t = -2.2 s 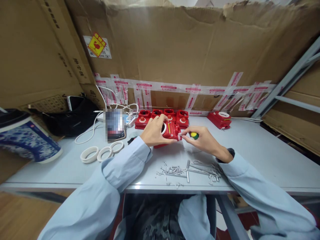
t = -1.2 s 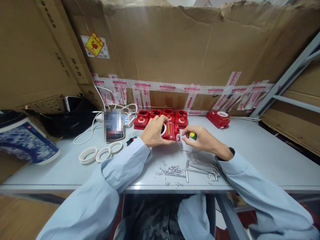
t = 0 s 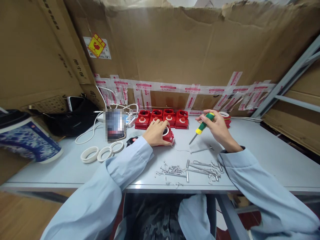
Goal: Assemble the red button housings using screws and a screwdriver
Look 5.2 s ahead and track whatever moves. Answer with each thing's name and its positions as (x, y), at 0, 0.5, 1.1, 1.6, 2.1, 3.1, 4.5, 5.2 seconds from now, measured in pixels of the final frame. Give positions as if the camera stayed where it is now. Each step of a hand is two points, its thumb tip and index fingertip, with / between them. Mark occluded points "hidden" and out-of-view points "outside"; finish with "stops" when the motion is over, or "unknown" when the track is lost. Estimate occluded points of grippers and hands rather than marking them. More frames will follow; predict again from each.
green and yellow screwdriver: (201, 129) (205, 138) (193, 139) (193, 139) (193, 139) (192, 139) (191, 139) (190, 139)
left hand: (172, 145)/(169, 128) (171, 145)/(169, 129) (172, 145)/(169, 130) (172, 145)/(169, 130) (172, 144)/(173, 142) (172, 143)/(171, 143) stops
right hand: (202, 115)/(205, 112) (202, 135)/(207, 137) (194, 137)/(196, 141) (194, 138)/(196, 141) (193, 138)/(195, 141) (192, 137)/(196, 141) (191, 139)/(193, 139) (189, 140)/(192, 138)

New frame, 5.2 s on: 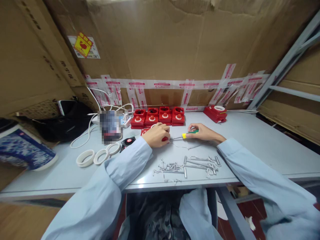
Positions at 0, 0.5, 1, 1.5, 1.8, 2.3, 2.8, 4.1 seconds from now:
right hand: (186, 136)/(189, 134) (187, 137)/(188, 136) (188, 140)/(191, 135) (185, 136)/(191, 139) (186, 141)/(188, 139) (185, 142)/(187, 137) (184, 142)/(186, 138) (184, 142)/(183, 138)

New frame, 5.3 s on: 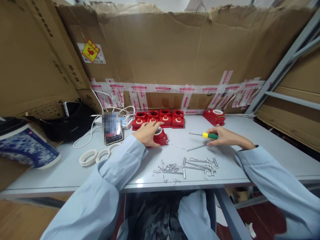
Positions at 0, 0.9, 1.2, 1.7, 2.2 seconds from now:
red button housing with white ring: (158, 138) (163, 134) (177, 138) (182, 141) (180, 141)
green and yellow screwdriver: (207, 135) (191, 130) (202, 123) (201, 124) (189, 129)
thin metal hex key: (197, 148) (180, 145) (175, 149) hidden hidden
left hand: (160, 146)/(164, 125) (166, 141)/(166, 122) (182, 144)/(180, 123) (189, 147)/(184, 125) (168, 141)/(167, 120)
right hand: (206, 145)/(208, 140) (188, 135)/(191, 137) (196, 127)/(198, 128) (194, 128)/(197, 128) (187, 141)/(185, 131)

